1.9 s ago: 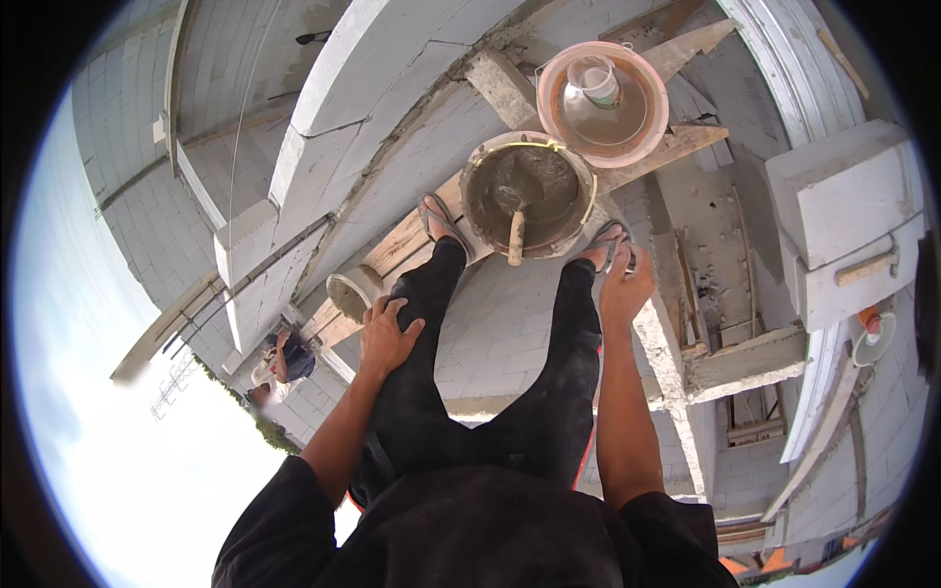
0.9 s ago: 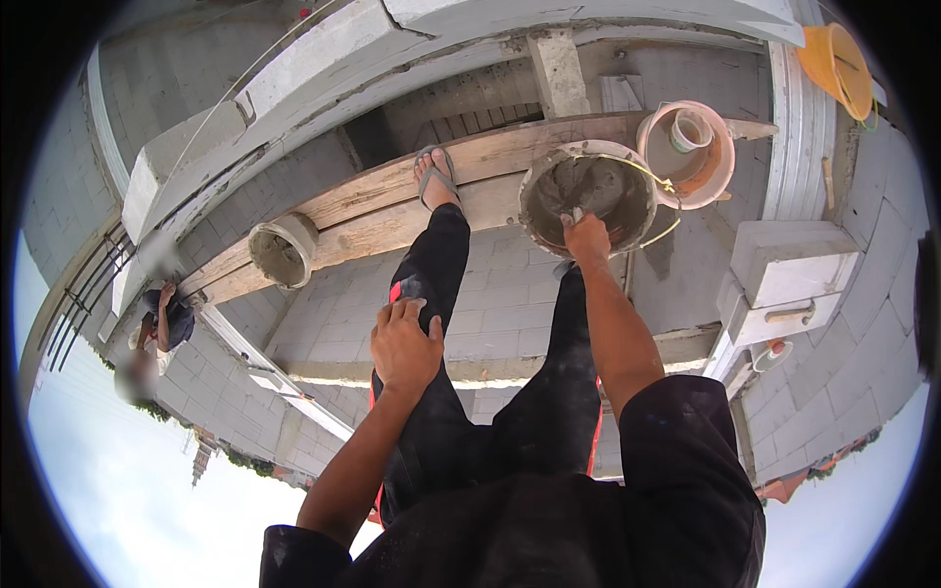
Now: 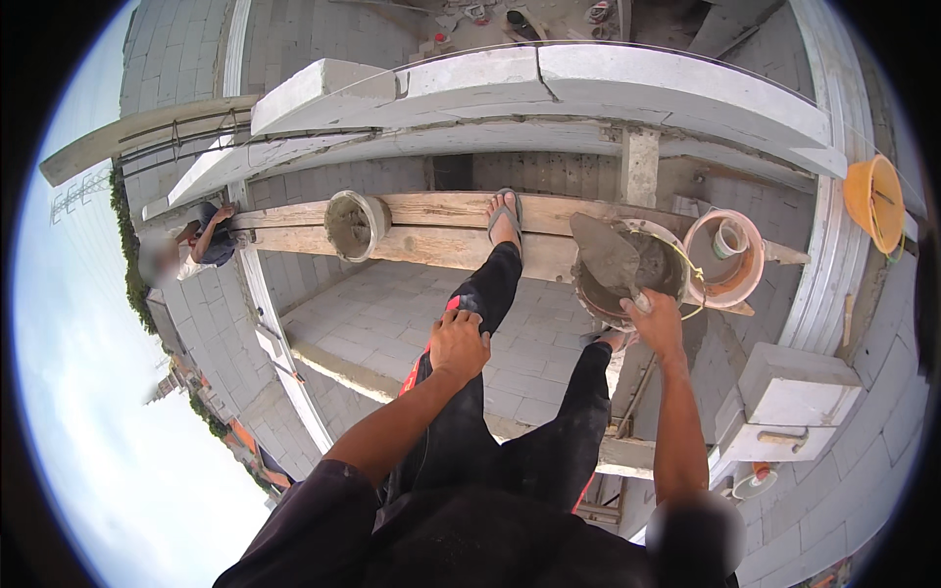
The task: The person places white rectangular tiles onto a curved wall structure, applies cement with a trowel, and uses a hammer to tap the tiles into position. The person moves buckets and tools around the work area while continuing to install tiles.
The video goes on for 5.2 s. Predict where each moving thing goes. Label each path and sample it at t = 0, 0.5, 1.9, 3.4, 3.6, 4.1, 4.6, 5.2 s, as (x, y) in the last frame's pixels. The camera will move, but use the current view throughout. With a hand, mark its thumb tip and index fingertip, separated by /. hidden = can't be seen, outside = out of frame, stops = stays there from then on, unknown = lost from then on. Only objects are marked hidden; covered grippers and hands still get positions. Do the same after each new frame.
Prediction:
trowel with wooden handle: (615, 265) (450, 82) (421, 125) (631, 298) (631, 278) (455, 87) (536, 79) (419, 124)
right hand: (623, 299)/(635, 289) (506, 103)/(503, 88) (429, 169)/(447, 166) (639, 332)/(650, 326) (643, 318)/(653, 312) (501, 109)/(499, 91) (588, 107)/(584, 90) (419, 161)/(430, 167)

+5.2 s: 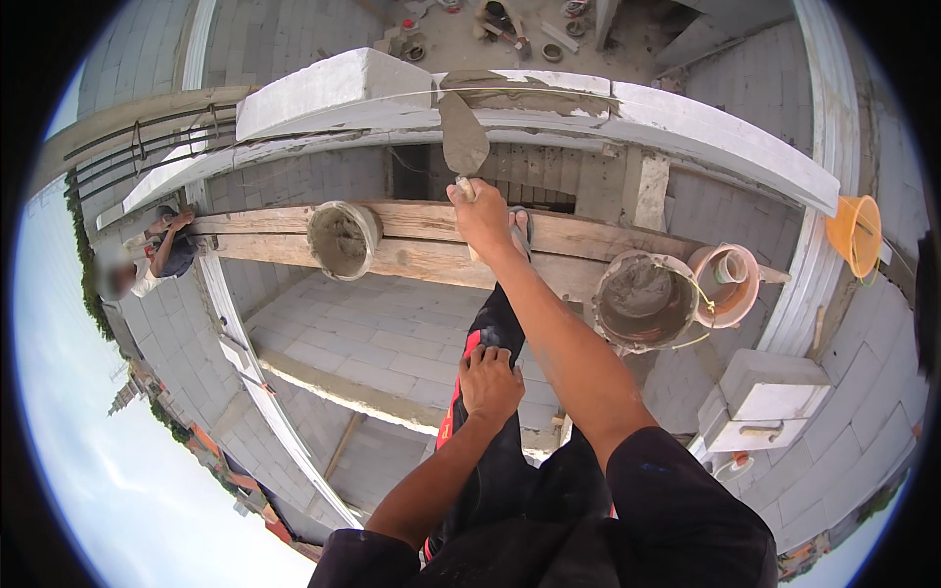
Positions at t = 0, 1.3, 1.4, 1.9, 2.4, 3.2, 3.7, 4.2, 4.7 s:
trowel with wooden handle: (465, 147) (642, 158) (663, 184) (633, 308) (652, 321) (641, 322) (683, 158) (697, 139) (734, 215)
right hand: (454, 189)/(462, 194) (648, 192)/(640, 206) (665, 224)/(655, 237) (629, 319)/(639, 323) (663, 354)/(672, 345) (642, 352)/(648, 347) (709, 208)/(716, 189) (721, 178)/(724, 170) (711, 246)/(709, 249)

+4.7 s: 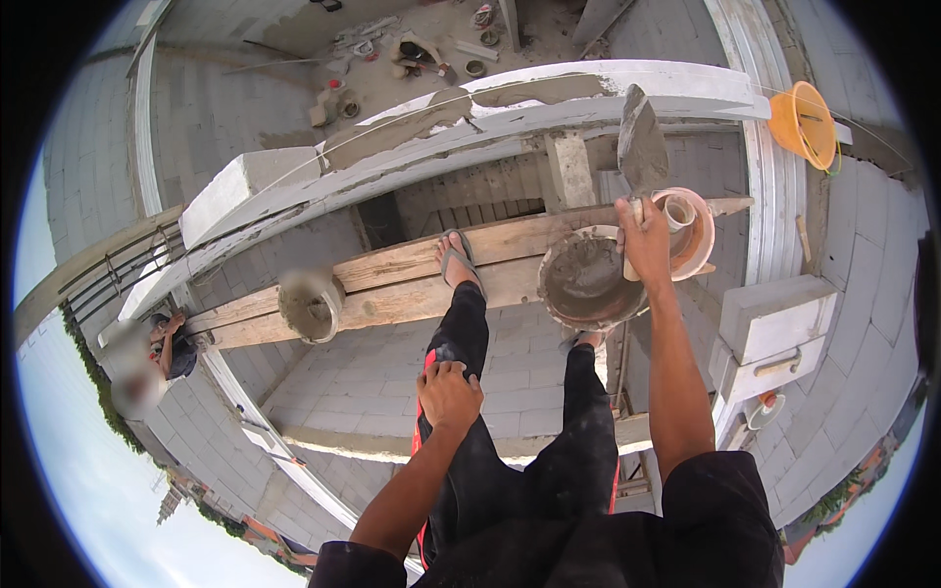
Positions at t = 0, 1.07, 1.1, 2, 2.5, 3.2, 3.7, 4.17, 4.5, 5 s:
trowel with wooden handle: (641, 159) (651, 112) (643, 106) (638, 113) (661, 112) (590, 282) (590, 312) (478, 235) (315, 175) (331, 179)
right hand: (626, 200)/(629, 204) (653, 134)/(648, 157) (649, 137)/(644, 161) (643, 143)/(652, 160) (669, 145)/(662, 166) (584, 298)/(593, 300) (607, 341)/(612, 332) (494, 290)/(498, 278) (334, 221)/(341, 210) (322, 238)/(332, 227)

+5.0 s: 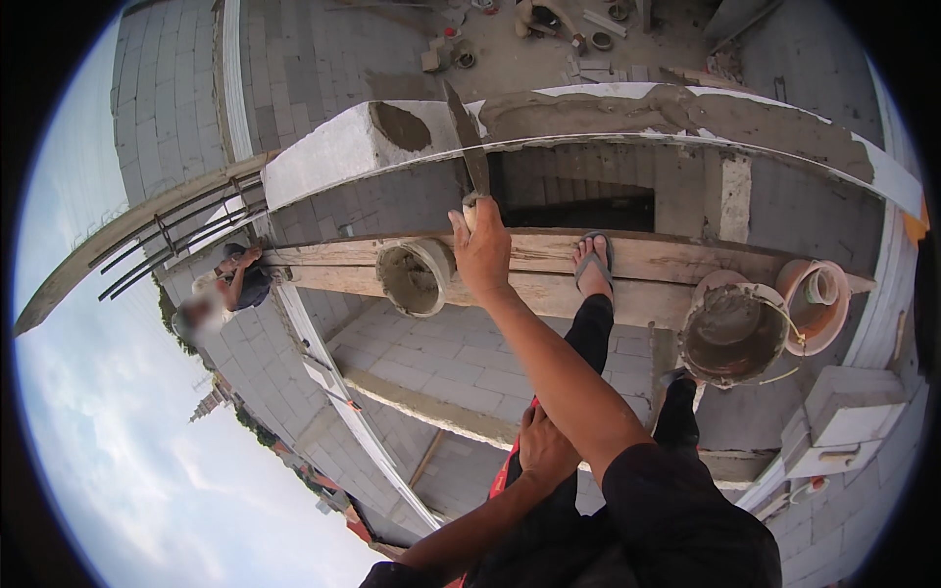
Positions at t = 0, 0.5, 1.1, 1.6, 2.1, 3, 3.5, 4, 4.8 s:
trowel with wooden handle: (470, 150) (473, 176) (464, 177) (436, 179) (422, 188) (671, 353) (720, 359) stops
white rectangular block: (857, 404) (857, 404) (857, 404) (857, 404) (857, 404) (857, 404) (857, 404) (857, 404) (839, 414)
left hand: (587, 432)/(576, 406) (592, 437)/(576, 404) (588, 434)/(579, 405) (595, 433)/(581, 403) (587, 436)/(574, 408) (586, 422)/(582, 409) (600, 414)/(593, 402) (780, 410)/(784, 392) (848, 414)/(846, 383)
right hand: (454, 226)/(469, 215) (449, 261)/(468, 239) (431, 260)/(453, 240) (437, 265)/(446, 234) (415, 252)/(431, 232) (665, 370)/(648, 386) (735, 409)/(730, 409) (748, 467)/(744, 462) (826, 434)/(821, 420)

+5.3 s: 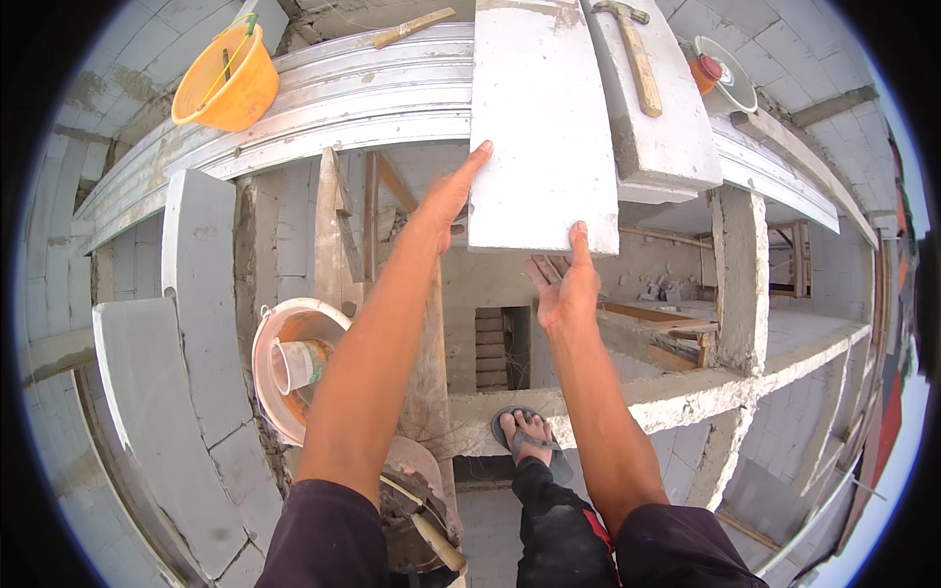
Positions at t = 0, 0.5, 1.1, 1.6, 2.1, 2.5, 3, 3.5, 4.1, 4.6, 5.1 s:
white rectangular block: (541, 129) (608, 242) outside hidden hidden outside outside outside outside (161, 560) (164, 585)
left hand: (493, 141)/(492, 168) (581, 302)/(573, 295) outside/(703, 563) unknown
right hand: (586, 224)/(571, 240) (760, 280)/(686, 300) unknown

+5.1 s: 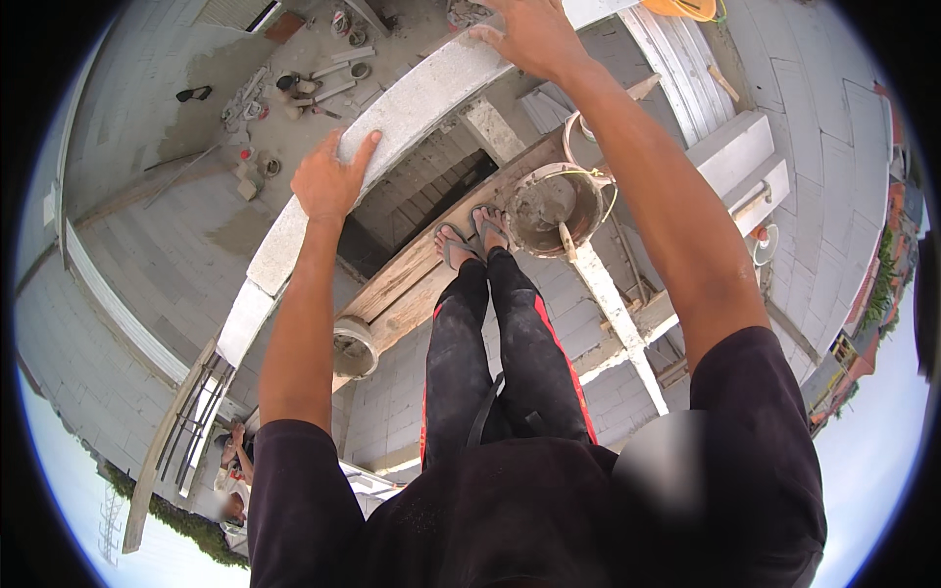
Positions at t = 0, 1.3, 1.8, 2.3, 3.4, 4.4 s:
white rectangular block: (397, 125) (350, 107) (325, 103) (370, 101) (393, 129) (360, 163)
claw hammer: (754, 198) (754, 198) (750, 212) (746, 227) (592, 97) (368, 225)
left hand: (380, 136)/(340, 132) (288, 131)/(279, 136) (302, 95)/(245, 119) (325, 82)/(298, 118) (402, 80)/(365, 134) (293, 226)/(280, 219)
right hand: (492, 30)/(492, 0) (669, 287)/(671, 286) unknown

